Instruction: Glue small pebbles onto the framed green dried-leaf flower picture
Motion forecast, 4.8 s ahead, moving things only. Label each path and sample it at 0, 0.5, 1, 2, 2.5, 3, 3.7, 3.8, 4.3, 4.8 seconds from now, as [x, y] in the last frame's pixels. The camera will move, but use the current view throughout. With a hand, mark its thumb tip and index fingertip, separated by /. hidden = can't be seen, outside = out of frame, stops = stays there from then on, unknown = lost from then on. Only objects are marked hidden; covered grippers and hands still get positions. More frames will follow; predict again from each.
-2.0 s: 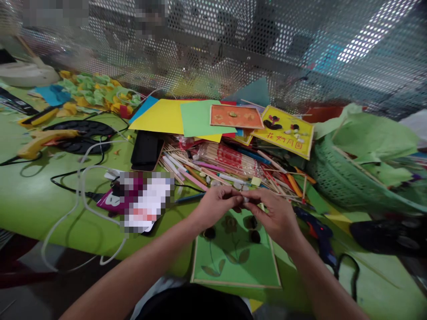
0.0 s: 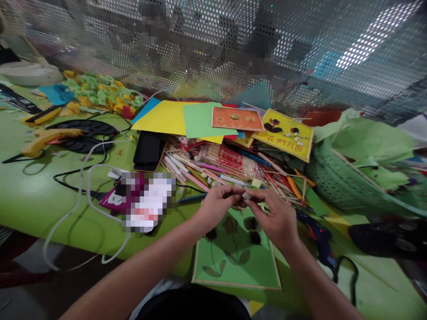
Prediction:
left hand: [250, 196]/[248, 195] [243, 196]/[242, 198] [241, 197]/[242, 200] [250, 196]/[247, 195] [249, 195]/[247, 194] [250, 196]/[247, 196] [248, 198]/[246, 201] [246, 197]/[246, 201] [252, 198]/[247, 201] [251, 198]/[247, 203]

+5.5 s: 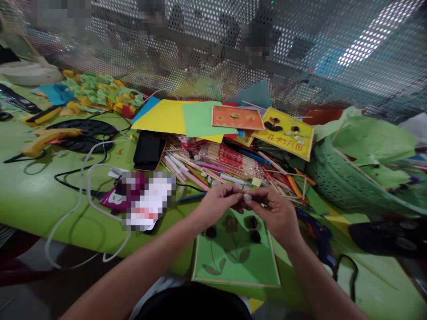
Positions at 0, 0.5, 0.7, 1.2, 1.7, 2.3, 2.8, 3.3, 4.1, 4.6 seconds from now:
grey oval pebble: [247, 197] [247, 198] [245, 196] [246, 194] [244, 190] [249, 190] [276, 184] [281, 190] [265, 199] [252, 195]
left hand: [252, 196]/[243, 201] [250, 195]/[245, 197] [249, 194]/[245, 196] [250, 195]/[246, 194] [236, 196]/[239, 199] [230, 186]/[230, 194] [200, 231]/[193, 250] [105, 308]/[105, 298] [257, 198]/[255, 194] [254, 198]/[246, 194]
right hand: [247, 202]/[248, 196] [249, 201]/[247, 196] [248, 201]/[248, 196] [249, 200]/[249, 195] [247, 200]/[244, 196] [249, 195]/[253, 190] [273, 183]/[276, 178] [272, 189]/[278, 181] [259, 202]/[261, 194] [253, 199]/[253, 197]

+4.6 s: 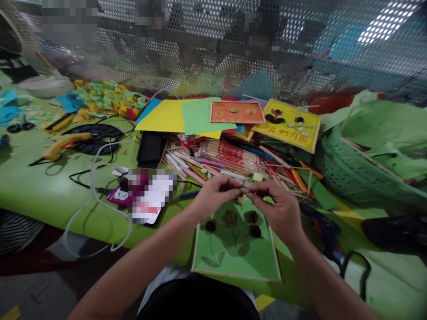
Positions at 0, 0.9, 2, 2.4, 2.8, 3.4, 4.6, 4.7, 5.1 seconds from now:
grey oval pebble: [245, 189] [249, 203] [230, 252] stops
left hand: [248, 192]/[242, 189] [240, 184]/[234, 180] [233, 177]/[227, 176] [232, 174]/[227, 176] [222, 165]/[222, 173] [227, 174]/[229, 176] [233, 178]/[231, 175] [234, 178]/[232, 175] [237, 182]/[236, 179]
right hand: [250, 194]/[250, 192] [255, 208]/[254, 202] [236, 259]/[236, 248] [247, 244]/[245, 235] [249, 183]/[247, 182] [243, 179]/[242, 180] [243, 177]/[239, 164] [237, 181]/[235, 170] [236, 185]/[233, 176]

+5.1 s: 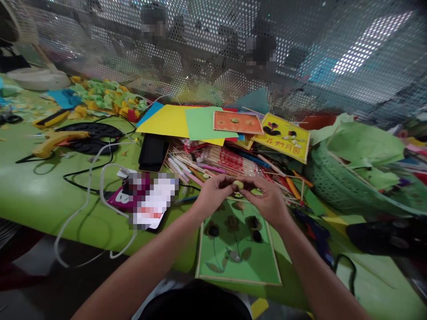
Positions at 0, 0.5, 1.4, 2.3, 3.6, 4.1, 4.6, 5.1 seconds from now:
yellow-green pebble: [238, 184] [239, 187] [241, 186] [240, 184] [239, 186] [243, 183] [242, 182] [247, 192]
left hand: [242, 187]/[240, 184] [241, 187]/[240, 189] [246, 187]/[242, 186] [244, 186]/[241, 185] [244, 187]/[238, 187] [245, 187]/[240, 186] [245, 186]/[236, 184] [248, 198]/[244, 189]
right hand: [241, 190]/[238, 182] [241, 191]/[237, 184] [247, 187]/[240, 180] [243, 187]/[239, 181] [242, 190]/[238, 182] [244, 188]/[242, 180] [248, 186]/[244, 180] [255, 201]/[256, 195]

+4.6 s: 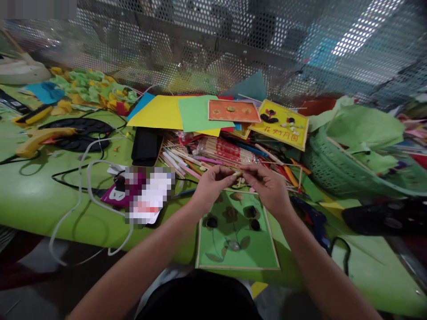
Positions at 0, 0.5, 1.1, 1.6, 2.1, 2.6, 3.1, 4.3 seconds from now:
grey oval pebble: hidden [254, 186] [251, 244] [249, 242] [246, 241] [246, 243] hidden hidden
yellow-green pebble: [239, 172] [244, 182] hidden hidden hidden hidden hidden [236, 176]
blue hot glue gun: [312, 218] [312, 218] [312, 218] [312, 218] [312, 218] [312, 218] hidden [352, 225]
left hand: [241, 177]/[233, 175] [245, 188]/[241, 180] [237, 182]/[236, 176] [238, 181]/[236, 175] [240, 180]/[237, 177] [254, 199]/[255, 200] [246, 182]/[242, 183] [239, 179]/[235, 175]
right hand: [245, 176]/[241, 171] [253, 192]/[253, 185] [255, 249]/[247, 238] [256, 246]/[247, 232] [249, 245]/[245, 237] [256, 204]/[255, 204] [300, 204]/[295, 208] [349, 233]/[337, 224]

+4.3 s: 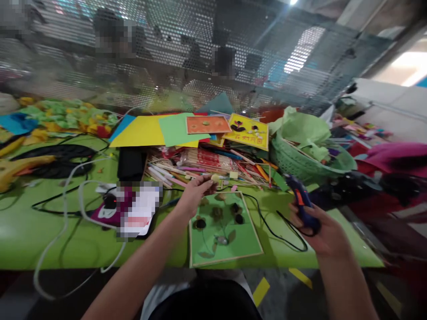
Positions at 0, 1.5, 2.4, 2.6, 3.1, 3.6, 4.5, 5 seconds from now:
blue hot glue gun: [302, 201] [247, 180] stops
right hand: [302, 208]/[296, 204] [246, 188]/[241, 192] [243, 189]/[241, 195] stops

